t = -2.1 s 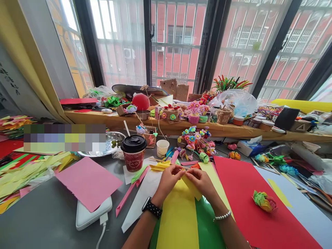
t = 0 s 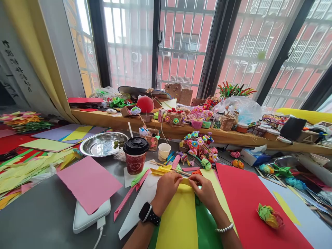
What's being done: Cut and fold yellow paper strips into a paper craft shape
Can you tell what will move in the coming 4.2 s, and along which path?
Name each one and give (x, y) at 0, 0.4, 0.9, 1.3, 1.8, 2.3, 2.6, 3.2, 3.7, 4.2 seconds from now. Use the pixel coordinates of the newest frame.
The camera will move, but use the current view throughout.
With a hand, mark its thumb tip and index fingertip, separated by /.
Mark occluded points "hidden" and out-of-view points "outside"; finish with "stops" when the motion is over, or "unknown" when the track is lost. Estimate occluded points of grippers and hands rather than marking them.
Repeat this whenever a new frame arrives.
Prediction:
small folded yellow paper strip: (185, 182) (185, 182) (185, 181) (183, 177) (186, 181) (186, 181) (185, 178) (188, 173) (187, 178) (186, 177)
left hand: (182, 179)/(183, 179) (182, 178)/(184, 179) (182, 177)/(184, 178) (174, 171)/(177, 172) (182, 178)/(183, 179) (182, 178)/(184, 179) (180, 176)/(181, 177) (169, 168)/(171, 168) (181, 176)/(181, 178) (178, 176)/(180, 177)
right hand: (189, 179)/(187, 182) (189, 179)/(186, 182) (189, 178)/(187, 181) (192, 176)/(189, 179) (189, 178)/(187, 179) (189, 179)/(186, 180) (190, 178)/(187, 179) (196, 175)/(193, 176) (193, 176)/(190, 177) (200, 173)/(196, 173)

